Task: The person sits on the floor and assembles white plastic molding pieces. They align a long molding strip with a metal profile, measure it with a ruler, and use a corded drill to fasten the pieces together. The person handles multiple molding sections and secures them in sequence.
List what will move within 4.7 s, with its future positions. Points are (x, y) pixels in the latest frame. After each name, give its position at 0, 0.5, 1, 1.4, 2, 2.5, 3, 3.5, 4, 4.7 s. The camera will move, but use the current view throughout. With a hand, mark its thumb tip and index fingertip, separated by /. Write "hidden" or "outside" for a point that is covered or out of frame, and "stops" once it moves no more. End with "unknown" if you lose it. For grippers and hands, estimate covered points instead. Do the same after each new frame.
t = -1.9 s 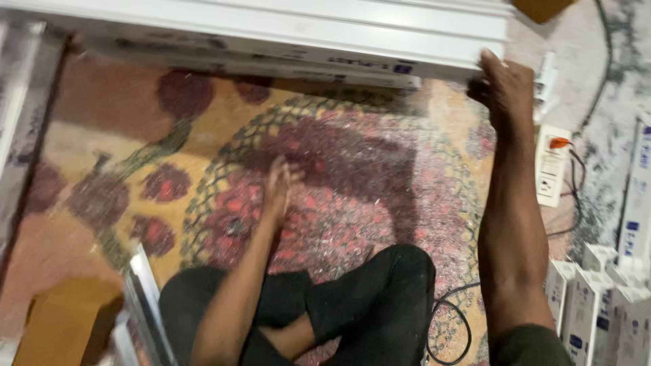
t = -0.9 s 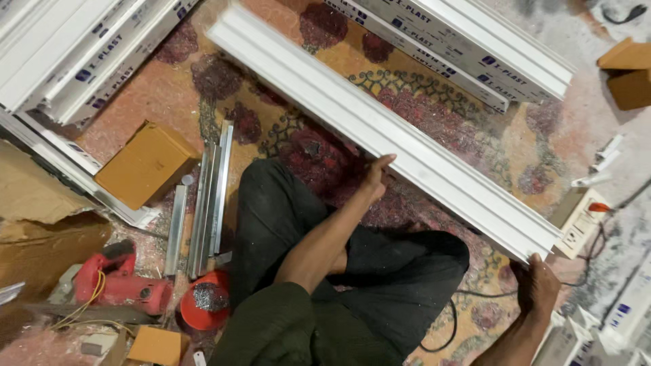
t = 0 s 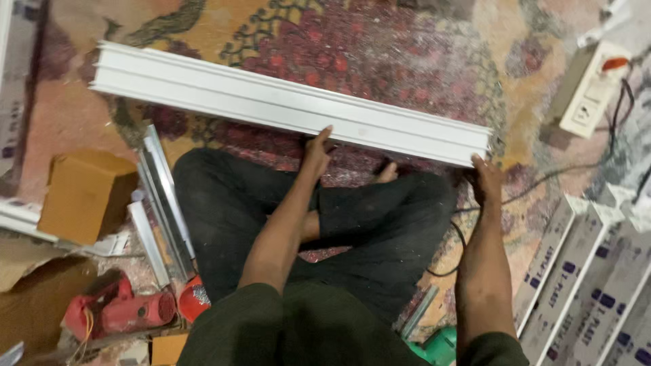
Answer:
galvanized metal channel profile: hidden hidden hidden hidden hidden hidden (152, 213) (147, 210) (122, 210) (295, 112)
left hand: (327, 129)/(331, 129) (323, 137)/(322, 148) (233, 168)/(220, 153) (233, 175)/(219, 158) (195, 181)/(178, 166) (149, 237)/(139, 233) (141, 228)/(138, 227) (130, 230)/(132, 226) (112, 232)/(104, 223) (295, 131)/(307, 113)
right hand: (474, 152)/(469, 154) (483, 165)/(476, 165) (486, 166)/(483, 165) (493, 169)/(481, 164) (472, 158)/(458, 154) (433, 167)/(429, 166) (397, 169)/(405, 161) (386, 180)/(392, 173) (386, 180)/(395, 173) (341, 196)/(345, 176)

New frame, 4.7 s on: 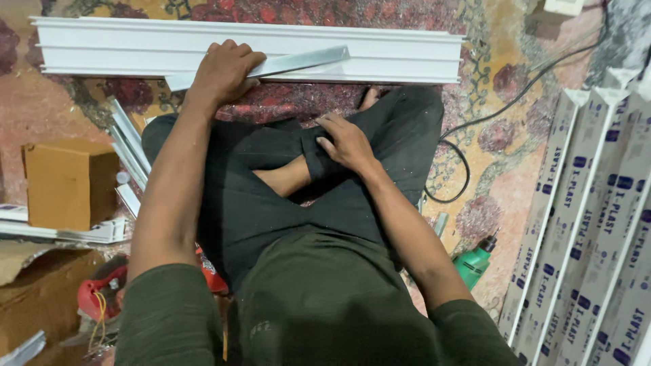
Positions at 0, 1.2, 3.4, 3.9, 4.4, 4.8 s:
galvanized metal channel profile: (259, 67) (249, 71) (289, 55) stops
long thin metal measuring rod: hidden hidden hidden hidden (519, 197) (446, 162)
left hand: (256, 83)/(262, 59) (229, 69)/(233, 62) unknown
right hand: (319, 141)/(318, 119) (313, 140)/(312, 116) (407, 219)/(400, 222) (408, 212)/(410, 211) (521, 198)/(510, 186) (443, 175)/(450, 173)

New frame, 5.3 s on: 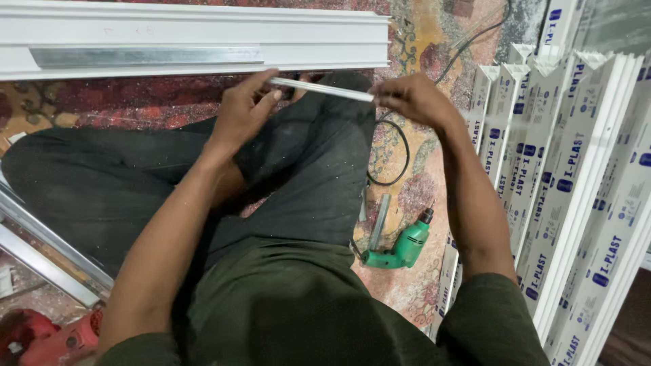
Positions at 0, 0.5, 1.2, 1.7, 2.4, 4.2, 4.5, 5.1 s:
galvanized metal channel profile: (145, 57) (127, 42) (119, 35) (117, 39) (112, 48) hidden (121, 59) (117, 58)
long thin metal measuring rod: (392, 101) (413, 53) (402, 53) (400, 55) (387, 57) (406, 61) stops
left hand: (275, 95)/(275, 74) (252, 65)/(247, 39) (250, 59)/(244, 37) stops
right hand: (378, 101)/(370, 94) (358, 51)/(356, 45) (351, 50)/(345, 47) (353, 49)/(344, 43) (349, 58)/(338, 48) (346, 55)/(340, 50) (340, 57)/(334, 50) (339, 59)/(334, 54)

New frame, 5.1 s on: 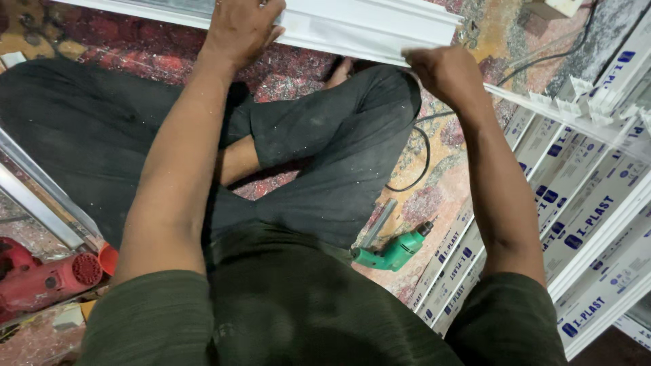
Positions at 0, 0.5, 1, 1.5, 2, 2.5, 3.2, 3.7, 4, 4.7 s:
long white plastic molding: (198, 12) (198, 12) (198, 12) (198, 12) (198, 12) (198, 12) outside outside outside outside
galvanized metal channel profile: (175, 4) (176, 3) outside (198, 3) (375, 37) (537, 147) (550, 72) (533, 76) (540, 70) (529, 71)
long thin metal measuring rod: (473, 81) (476, 86) (470, 100) (437, 170) (450, 167) (449, 232) (508, 140) stops
left hand: (276, 25)/(273, 8) (278, 28)/(273, 11) (266, 28)/(259, 2) (270, 27)/(263, 18) (426, 71)/(430, 53) (575, 194)/(595, 182) (312, 57)/outside (317, 58)/outside (314, 58)/outside (312, 57)/outside
right hand: (410, 61)/(406, 54) (405, 65)/(403, 54) (449, 87)/(451, 73) (430, 161)/(432, 151) (451, 146)/(461, 137) (488, 109)/(501, 98) (548, 68)/(541, 58) (542, 71)/(534, 66) (551, 66)/(541, 60) (539, 63)/(529, 59)

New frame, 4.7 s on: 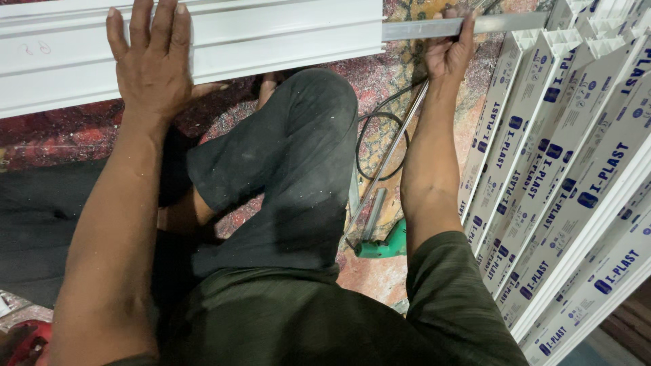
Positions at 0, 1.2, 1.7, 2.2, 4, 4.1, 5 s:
long white plastic molding: (110, 53) (111, 59) (115, 61) (113, 59) (123, 66) (123, 56) (130, 63)
galvanized metal channel profile: (465, 25) hidden hidden (444, 24) hidden (487, 39) (467, 29)

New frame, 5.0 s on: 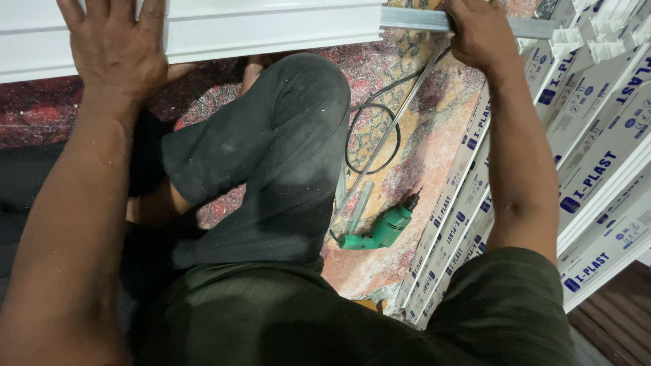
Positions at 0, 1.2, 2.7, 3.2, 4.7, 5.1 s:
long white plastic molding: (97, 30) (96, 38) (95, 56) (103, 55) (80, 24) (94, 87)
galvanized metal channel profile: (468, 23) (435, 10) (400, 20) (382, 16) hidden hidden
long thin metal measuring rod: (393, 122) (393, 122) (393, 122) (393, 122) (403, 137) (381, 213)
left hand: (180, 68)/outside (180, 67)/(150, 1) (183, 61)/(152, 24) (185, 65)/(155, 33) (262, 55)/outside (253, 130)/(295, 51)
right hand: (461, 36)/(453, 24) (417, 21)/(407, 10) (441, 17)/(430, 30) (400, 18)/(387, 32) (397, 130)/(397, 128) (414, 143)/(410, 136)

